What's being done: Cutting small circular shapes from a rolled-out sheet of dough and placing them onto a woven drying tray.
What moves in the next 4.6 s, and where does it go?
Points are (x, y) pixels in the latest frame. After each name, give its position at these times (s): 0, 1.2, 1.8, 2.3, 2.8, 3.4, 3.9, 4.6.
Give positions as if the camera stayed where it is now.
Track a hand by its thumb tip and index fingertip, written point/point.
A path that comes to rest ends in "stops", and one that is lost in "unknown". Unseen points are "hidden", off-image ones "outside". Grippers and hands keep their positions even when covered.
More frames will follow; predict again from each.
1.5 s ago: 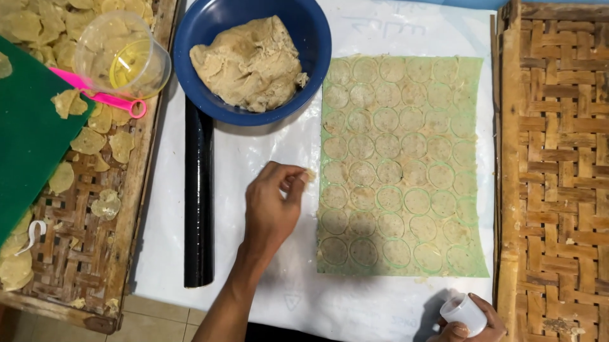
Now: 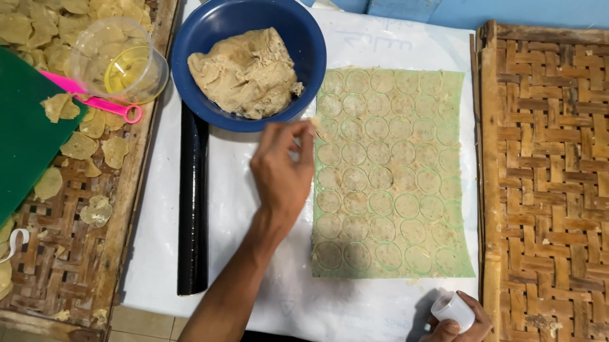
green sheet with rolled dough: (391, 174) (390, 170) (374, 183) (362, 174) (401, 138) (402, 137) (395, 138) (393, 140)
small white plastic cutter cup: (453, 312) (442, 295) (559, 142) hidden hidden hidden hidden hidden
small dough circle: (351, 129) hidden hidden hidden (372, 85) (377, 83) (367, 86) (377, 97)
small dough circle: (327, 129) hidden hidden hidden (343, 85) (346, 86) (336, 91) (337, 89)
small dough circle: (328, 154) hidden hidden hidden (340, 114) (343, 114) (335, 120) (336, 120)
small dough circle: (353, 154) hidden hidden hidden (368, 115) hidden hidden hidden
small dough circle: (328, 178) hidden hidden hidden (339, 141) (343, 139) (337, 146) (339, 146)
left hand: (311, 133)/(309, 125) (324, 105)/(320, 132) (295, 143)/(310, 130) (273, 147)/(290, 134) (329, 79)/(340, 73) (317, 73)/(344, 69) (311, 66)/(332, 59) (315, 63)/(327, 54)
right hand: (464, 324)/(464, 299) (448, 304)/(450, 282) (547, 144)/(600, 124) (447, 76)/(472, 43) (410, 119)/(412, 98) (384, 96)/(381, 80) (373, 87)/(375, 77) (380, 98)/(380, 91)

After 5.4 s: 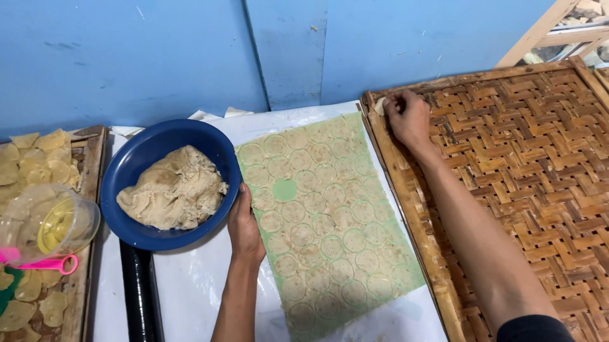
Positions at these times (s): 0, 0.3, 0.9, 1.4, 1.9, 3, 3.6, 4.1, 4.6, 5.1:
small dough circle: (263, 198) (263, 197) (264, 200) (265, 201) (264, 206) (288, 189) (392, 119) (397, 113) (392, 117) (392, 118)
left hand: (237, 183)/(248, 173) (237, 183)/(247, 172) (245, 182)/(246, 170) (236, 188)/(254, 178) (233, 188)/(247, 182) (233, 189)/(264, 178) (233, 184)/(263, 177) stops
right hand: (384, 105)/(388, 104) (382, 103)/(381, 101) (390, 105)/(391, 100) (342, 153)/(343, 152) (272, 209)/(263, 199) (293, 190)/(291, 184) (398, 117)/(399, 113) (400, 112)/(404, 109) (396, 116)/(397, 113) (401, 112)/(399, 108)

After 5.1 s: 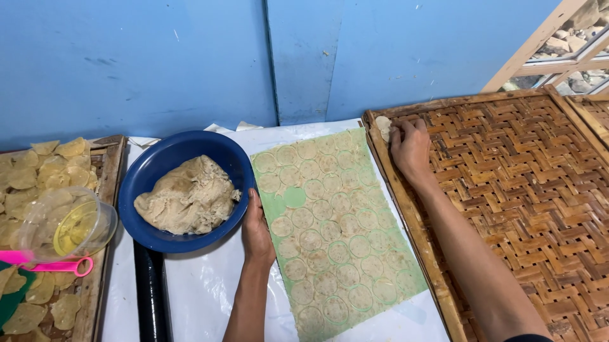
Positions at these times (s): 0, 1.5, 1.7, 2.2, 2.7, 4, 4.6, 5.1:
small dough circle: (281, 226) (281, 225) (280, 225) (277, 226) (276, 230) (391, 147) (386, 148) (393, 146)
left hand: (241, 189)/(268, 181) (248, 194)/(258, 184) (240, 204)/(250, 188) (242, 193)/(271, 184) (242, 193)/(273, 186) (244, 188)/(270, 181) stops
right hand: (395, 130)/(393, 126) (261, 163)/(255, 154) (202, 224)/(199, 219) (286, 220)/(279, 213) (285, 232)/(285, 226) (387, 154)/(391, 147) (393, 149)/(392, 144) (396, 149)/(396, 145)

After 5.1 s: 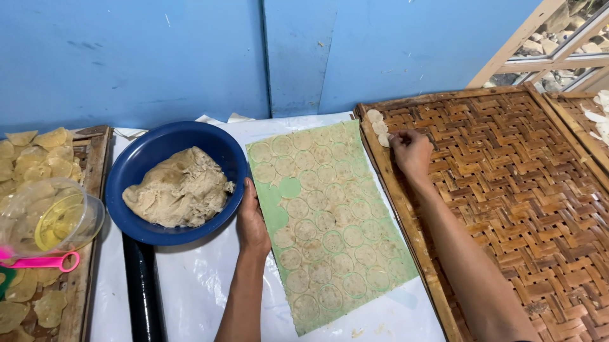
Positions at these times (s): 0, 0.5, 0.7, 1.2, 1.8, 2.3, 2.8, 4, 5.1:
small dough circle: (297, 208) (299, 206) (299, 206) (298, 208) (297, 208) (297, 208) (299, 209) (296, 205) (392, 150)
right hand: (387, 142)/(387, 138) (374, 148)/(377, 134) (311, 208)/(305, 203) (303, 208)/(301, 201) (302, 210)/(293, 203) (299, 208)/(292, 199) (295, 191)/(294, 188) (301, 209)/(301, 206) (398, 151)/(398, 149)

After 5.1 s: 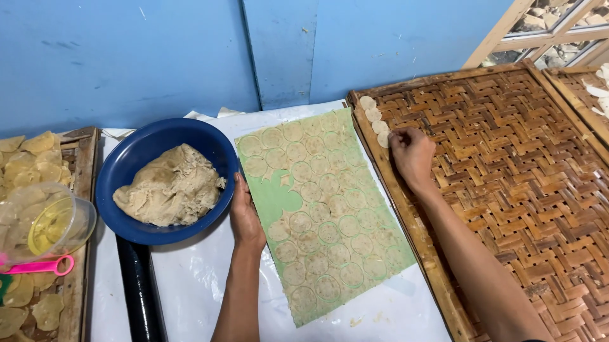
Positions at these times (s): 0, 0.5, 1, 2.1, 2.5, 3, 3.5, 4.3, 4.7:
small dough circle: (279, 231) (278, 232) hidden (276, 240) (277, 240) (280, 226) (287, 219) (366, 96) (395, 161)
left hand: (228, 171)/(255, 165) (227, 175)/(247, 164) (232, 177)/(242, 168) (227, 172)/(257, 168) (227, 172)/(256, 167) (233, 176)/(243, 167) (232, 175)/(243, 165) (231, 179)/(254, 165) (229, 174)/(249, 163)
right hand: (390, 140)/(390, 137) (387, 141)/(391, 131) (279, 239)/(268, 230) (281, 234)/(287, 235) (280, 244)/(288, 234) (286, 224)/(296, 229) (297, 214)/(289, 208) (366, 97)/(365, 95) (390, 165)/(387, 157)

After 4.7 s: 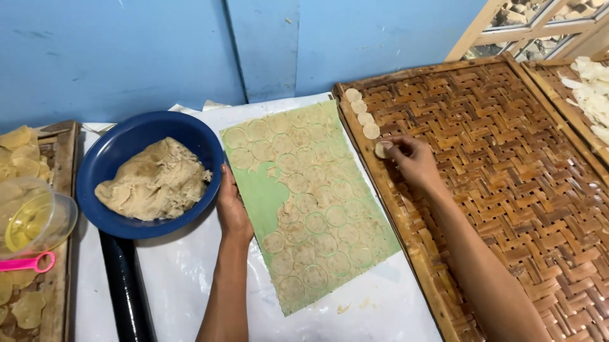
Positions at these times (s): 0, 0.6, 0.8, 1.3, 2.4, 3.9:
right hand: (379, 153)/(376, 146) (378, 145)/(375, 137) (379, 144)/(377, 135) (375, 144)/(374, 140) (346, 166)/(350, 155) (277, 239)/(279, 239)

